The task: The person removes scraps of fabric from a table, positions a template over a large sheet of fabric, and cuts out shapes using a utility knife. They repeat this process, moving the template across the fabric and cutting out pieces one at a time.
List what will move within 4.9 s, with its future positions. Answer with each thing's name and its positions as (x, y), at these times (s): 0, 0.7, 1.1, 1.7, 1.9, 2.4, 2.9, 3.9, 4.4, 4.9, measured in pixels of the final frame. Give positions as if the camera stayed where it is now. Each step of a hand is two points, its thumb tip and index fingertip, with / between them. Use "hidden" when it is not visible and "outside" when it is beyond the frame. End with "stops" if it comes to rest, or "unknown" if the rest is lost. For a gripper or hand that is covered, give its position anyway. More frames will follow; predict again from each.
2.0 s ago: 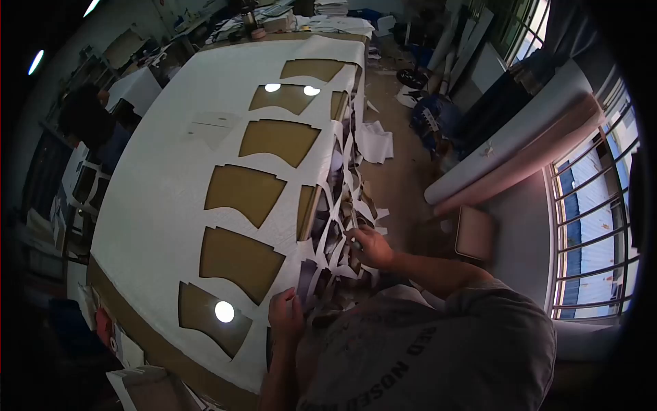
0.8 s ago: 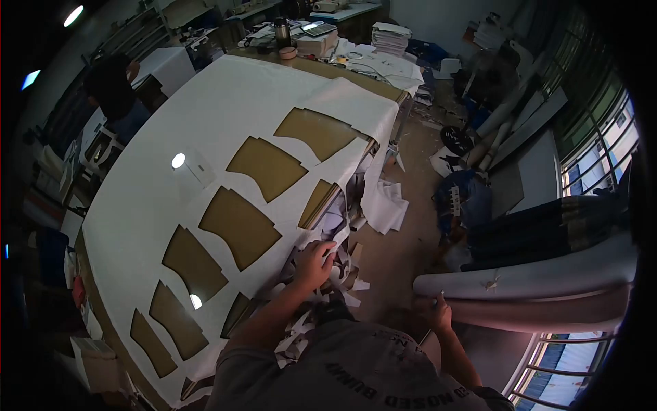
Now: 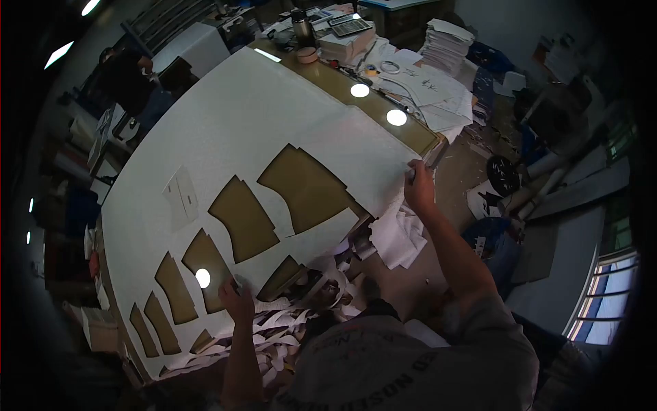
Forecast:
large white patterned fabric sheet: (226, 170) (194, 184) (199, 192) (199, 192) (146, 238) (139, 251) (148, 252) (158, 282) (179, 285) (167, 281)
utility knife: (412, 173) (403, 147) (327, 181) (225, 210) (230, 211) (208, 223) (234, 241) (251, 279) (292, 312) (292, 314)
left hand: (245, 286)/(231, 277) (243, 288)/(230, 281) (211, 295)/(200, 291) (166, 299)/(164, 303) (160, 297)/(165, 303) (152, 300)/(161, 305) (164, 317)/(174, 320) (176, 347)/(184, 350) (206, 377)/(212, 379) (220, 364)/(223, 364)
right hand: (409, 173)/(412, 165) (404, 149)/(401, 139) (326, 201)/(321, 195) (218, 220)/(220, 210) (220, 221)/(225, 210) (204, 225)/(207, 221) (232, 243)/(231, 239) (253, 282)/(248, 276) (290, 322)/(286, 315) (292, 317)/(287, 312)

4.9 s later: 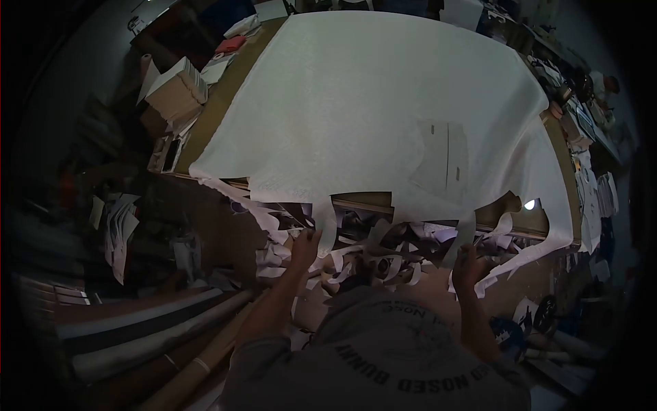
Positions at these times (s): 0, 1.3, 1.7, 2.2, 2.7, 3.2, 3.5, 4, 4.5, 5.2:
large white patterned fabric sheet: (380, 118) (345, 107) (402, 134) (402, 134) (511, 120) (508, 139) (492, 143) (455, 129) (432, 127) (461, 129)
utility knife: (465, 252) (458, 217) (455, 207) (540, 242) (575, 208) (573, 251) (572, 255) (572, 247) (575, 251) (531, 252)
left hand: (318, 231)/(314, 233) (236, 186)/(242, 194) (241, 165)/(229, 159) (407, 189)/(411, 168) (494, 204)/(500, 172) (500, 212)/(500, 182) (501, 218)/(503, 191) (502, 239)/(507, 212) (421, 224)/(401, 216) (389, 230)/(382, 228)
right hand: (462, 254)/(465, 247) (446, 228)/(446, 222) (441, 223)/(441, 212) (529, 242)/(536, 237) (565, 209)/(570, 206) (569, 247)/(571, 248) (568, 249)/(570, 250) (569, 243)/(571, 244) (571, 247)/(575, 247) (521, 251)/(530, 247)

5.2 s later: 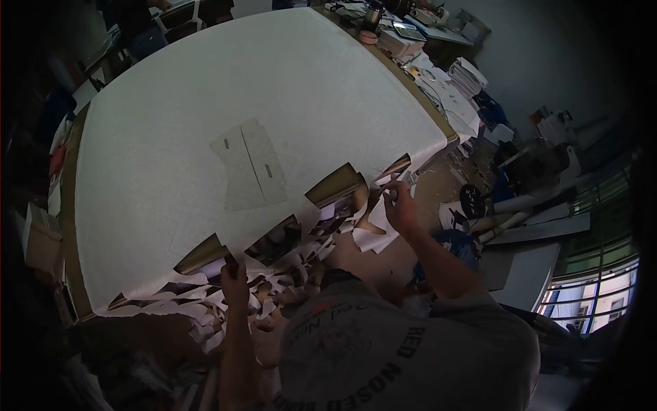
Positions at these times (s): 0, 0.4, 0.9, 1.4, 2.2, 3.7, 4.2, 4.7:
large white patterned fabric sheet: (246, 128) (272, 115) (124, 193) stops
clear plastic template: (249, 164) (249, 164) (249, 164) (249, 164) (200, 190) (118, 237) (99, 246) (101, 244)
utility knife: (396, 188) (374, 186) (364, 205) (309, 175) (219, 184) (132, 241) (117, 250) (121, 256)
left hand: (242, 264)/(238, 264) (275, 273)/(268, 270) (316, 256)/(312, 250) (361, 354)/(362, 350) unknown
right hand: (384, 194)/(392, 185) (359, 190)/(374, 181) (361, 226)/(361, 219) (304, 200)/(300, 190) (208, 204)/(212, 186) (130, 255)/(125, 233) (113, 265)/(113, 251) (119, 279)/(114, 265)

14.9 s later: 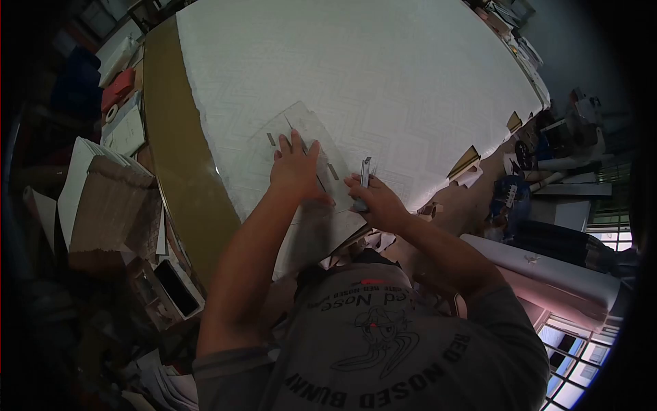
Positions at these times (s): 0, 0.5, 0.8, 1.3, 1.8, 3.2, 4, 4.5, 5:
utility knife: (363, 181) (391, 192) (394, 195) (381, 196) (375, 197) (380, 212) (367, 207) (383, 189) (379, 174)
right hand: (355, 210)/(352, 193) (380, 223)/(385, 210) (391, 217)/(388, 201) (381, 203)/(378, 194) (374, 204)/(370, 197) (375, 212)/(378, 207) (362, 208)/(366, 204) (378, 191)/(381, 185) (377, 184)/(374, 177)

